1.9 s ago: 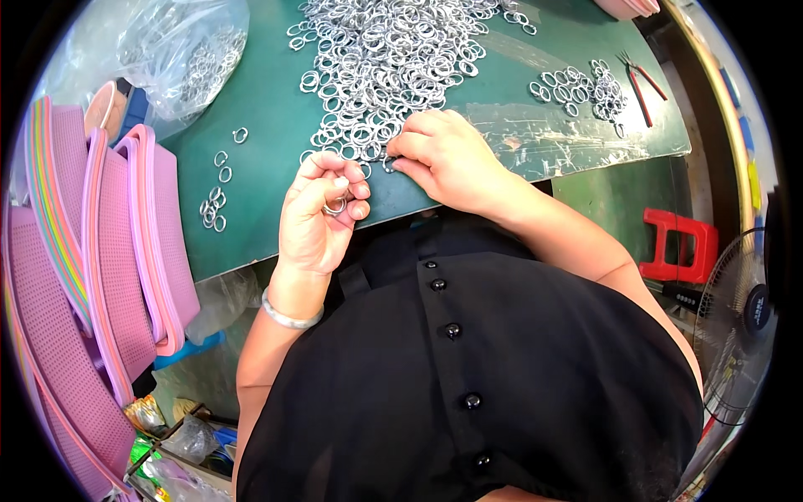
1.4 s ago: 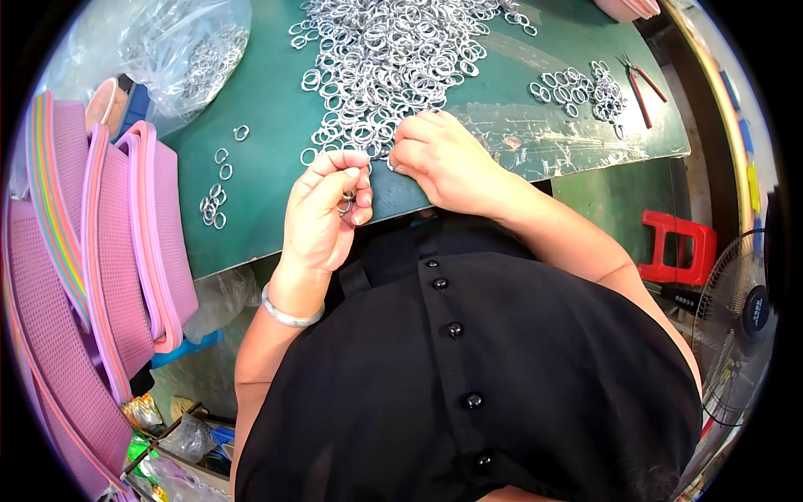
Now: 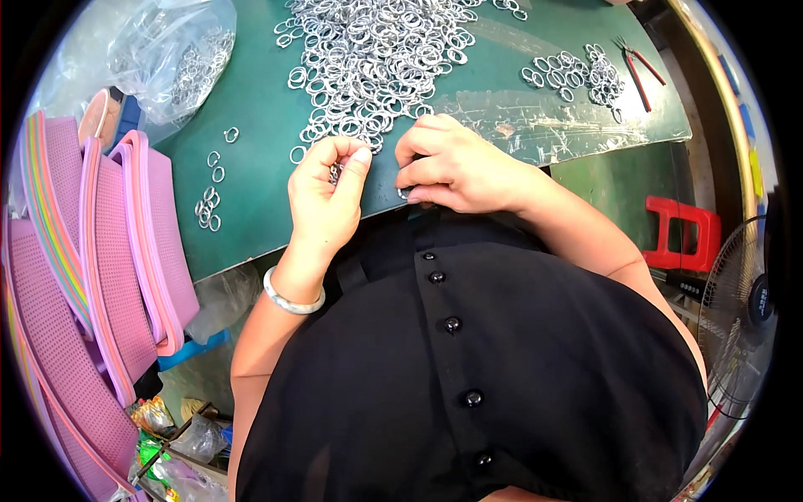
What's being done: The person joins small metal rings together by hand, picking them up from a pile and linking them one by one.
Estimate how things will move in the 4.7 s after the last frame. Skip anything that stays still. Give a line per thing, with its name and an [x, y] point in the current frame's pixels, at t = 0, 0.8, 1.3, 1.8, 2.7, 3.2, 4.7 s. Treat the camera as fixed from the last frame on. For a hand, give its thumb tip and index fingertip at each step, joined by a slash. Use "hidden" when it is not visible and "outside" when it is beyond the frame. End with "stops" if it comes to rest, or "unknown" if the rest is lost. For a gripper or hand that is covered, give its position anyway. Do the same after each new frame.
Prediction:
bunch of silver metal rings: [335, 173] [357, 190] [357, 188] [358, 186] [335, 191] hidden [360, 176]
silver metal ring: [404, 192] [406, 161] [388, 149] [376, 149] hidden hidden hidden
left hand: [364, 151]/[363, 150] [399, 179]/[393, 166] [370, 150]/[381, 153] [366, 147]/[384, 152] [337, 152]/[357, 147] [360, 150]/[365, 145] [373, 130]/[384, 139]
right hand: [418, 199]/[407, 185] [415, 161]/[414, 148] [421, 141]/[418, 129] [419, 142]/[415, 135] [386, 135]/[382, 118] [393, 130]/[389, 125] [410, 124]/[404, 126]

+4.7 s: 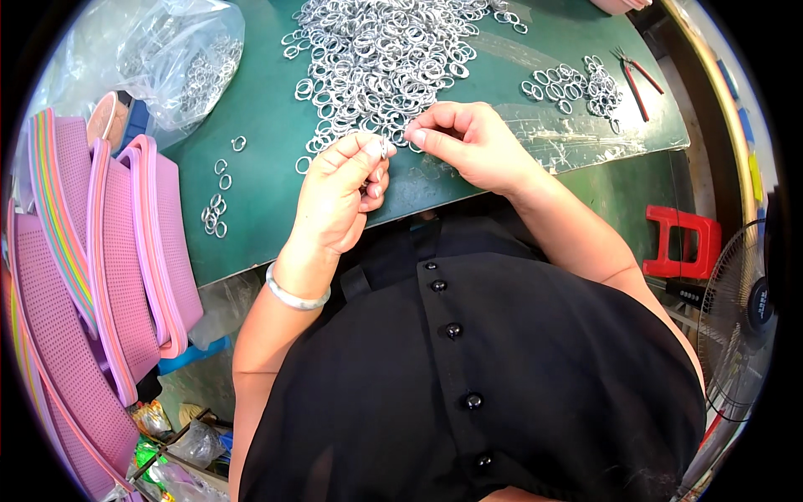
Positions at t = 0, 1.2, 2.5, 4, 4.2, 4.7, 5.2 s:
bunch of silver metal rings: [364, 187] [355, 187] [351, 177] hidden hidden hidden [362, 182]
silver metal ring: [415, 144] [417, 143] [400, 161] [400, 164] [399, 166] [406, 172] [413, 168]
left hand: [377, 143]/[388, 151] [357, 150]/[379, 146] [389, 158]/[393, 156] [386, 152]/[395, 162] [387, 153]/[393, 165] [398, 160]/[398, 165] [400, 172]/[397, 164]
right hand: [413, 137]/[407, 139] [426, 148]/[433, 133] [427, 154]/[413, 116] [422, 157]/[420, 150] [423, 152]/[416, 154] [424, 168]/[418, 171] [424, 171]/[414, 161]

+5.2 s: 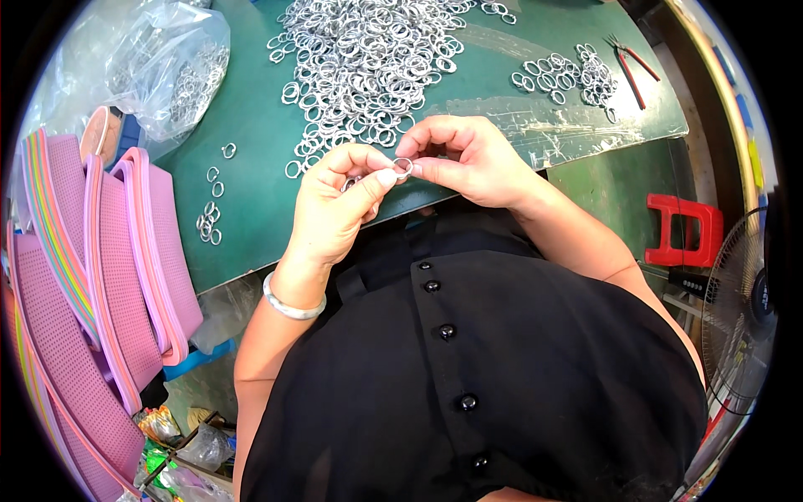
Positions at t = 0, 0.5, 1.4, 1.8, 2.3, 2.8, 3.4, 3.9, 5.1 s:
bunch of silver metal rings: [350, 184] [346, 182] [336, 195] [339, 187] [343, 177] [339, 179] [350, 191] [351, 195] [348, 182]
silver metal ring: hidden hidden [387, 138] [386, 147] [384, 160] [384, 153] [371, 157] [358, 160] hidden
left hand: [388, 173]/[385, 164] [389, 171]/[381, 161] [339, 157]/[347, 151] [369, 163]/[367, 158] [380, 162]/[377, 151] [373, 157]/[374, 149] [361, 150]/[375, 155] [357, 153]/[368, 167] [381, 163]/[381, 157]
right hand: [413, 170]/[402, 160] [413, 163]/[404, 157] [401, 145]/[397, 133] [401, 141]/[392, 135] [401, 160]/[398, 154] [400, 160]/[403, 154] [411, 144]/[408, 142] [410, 139]/[407, 135] [396, 160]/[401, 163]

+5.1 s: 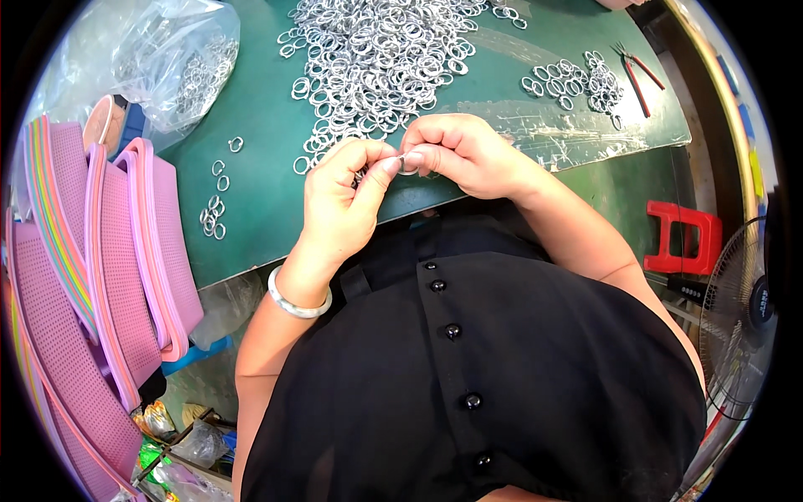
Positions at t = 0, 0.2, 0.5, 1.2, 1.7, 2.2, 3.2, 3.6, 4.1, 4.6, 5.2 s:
bunch of silver metal rings: [358, 179] [364, 185] [362, 187] [358, 191] [353, 191] [365, 191] [363, 195] [369, 199] [356, 189] [361, 189] [365, 181]
silver metal ring: [408, 164] [409, 165] [405, 165] [372, 153] [372, 170] hidden hidden hidden hidden hidden hidden
silver metal ring: hidden hidden hidden hidden [393, 127] [394, 144] [401, 155] [394, 159] hidden hidden hidden
silver metal ring: hidden hidden hidden hidden hidden hidden hidden hidden hidden [387, 127] [372, 142]
left hand: [392, 162]/[392, 156] [398, 170]/[393, 166] [396, 171]/[391, 167] [360, 153]/[369, 160] [351, 157]/[357, 160] [368, 150]/[383, 161] [368, 152]/[383, 167] [382, 158]/[392, 164] [353, 159]/[361, 159] [365, 151]/[377, 145] [361, 143]/[374, 141]
right hand: [408, 159]/[411, 162] [414, 145]/[414, 155] [417, 131]/[415, 129] [404, 134]/[404, 131] [407, 128]/[403, 113] [411, 145]/[414, 138] [417, 154]/[414, 145] [420, 157]/[414, 148] [403, 127]/[402, 117] [399, 129]/[399, 125] [423, 116]/[414, 108]

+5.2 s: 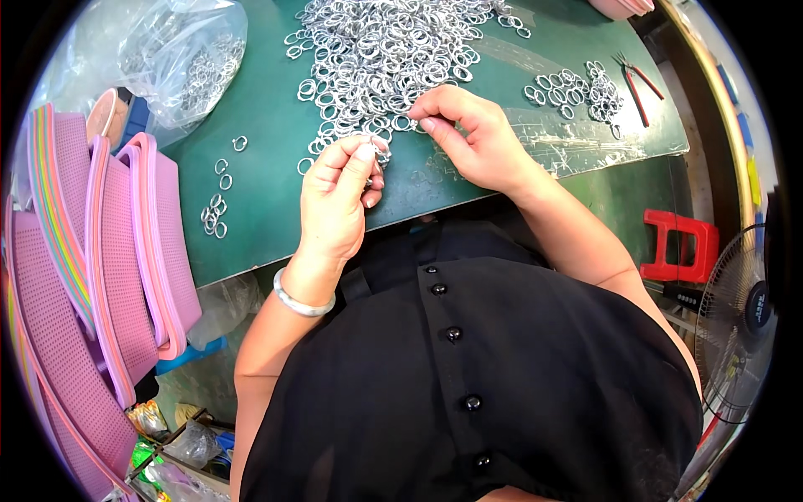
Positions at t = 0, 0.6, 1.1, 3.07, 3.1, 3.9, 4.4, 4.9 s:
bunch of silver metal rings: [369, 183] [362, 185] [356, 186] [368, 189] [368, 189] [365, 184] [378, 193] [382, 194]
silver metal ring: [401, 123] [401, 123] [401, 126] [377, 149] [377, 149] [374, 164] hidden hidden
silver metal ring: hidden hidden hidden hidden hidden [425, 128] [411, 137] [408, 146]
left hand: [366, 146]/[379, 145] [372, 153]/[386, 150] [349, 147]/[368, 145] [372, 146]/[388, 146] [372, 146]/[388, 146] [358, 151]/[385, 142] [386, 157]/[398, 152] [391, 156]/[403, 153]
right hand: [428, 121]/[419, 113] [435, 122]/[430, 117] [410, 136]/[409, 127] [420, 150]/[418, 140] [421, 148]/[419, 140] [431, 134]/[426, 122] [430, 150]/[423, 144] [423, 155]/[416, 151]

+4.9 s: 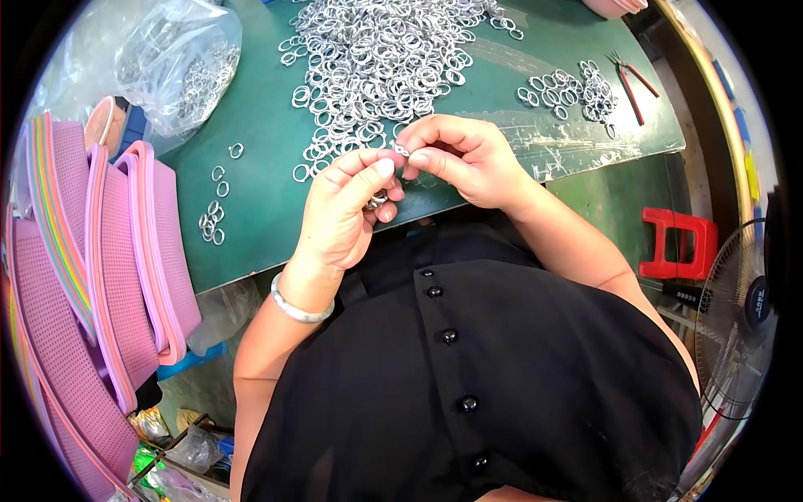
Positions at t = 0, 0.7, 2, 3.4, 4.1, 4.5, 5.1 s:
bunch of silver metal rings: [376, 200] [372, 193] [362, 190] [364, 184] [375, 193] [371, 198] [384, 208]
silver metal ring: [401, 131] [401, 131] [403, 131] [410, 160] [394, 160] [378, 163] [391, 178]
left hand: [385, 161]/[397, 158] [374, 150]/[388, 158] [349, 152]/[375, 157] [404, 176]/[400, 169] [376, 155]/[384, 154] [375, 156]/[384, 163] [385, 163]/[397, 180]
right hand: [417, 160]/[410, 156] [413, 165]/[409, 147] [411, 138]/[415, 125] [417, 158]/[404, 128] [414, 163]/[404, 120] [418, 154]/[407, 133] [403, 163]/[400, 169]

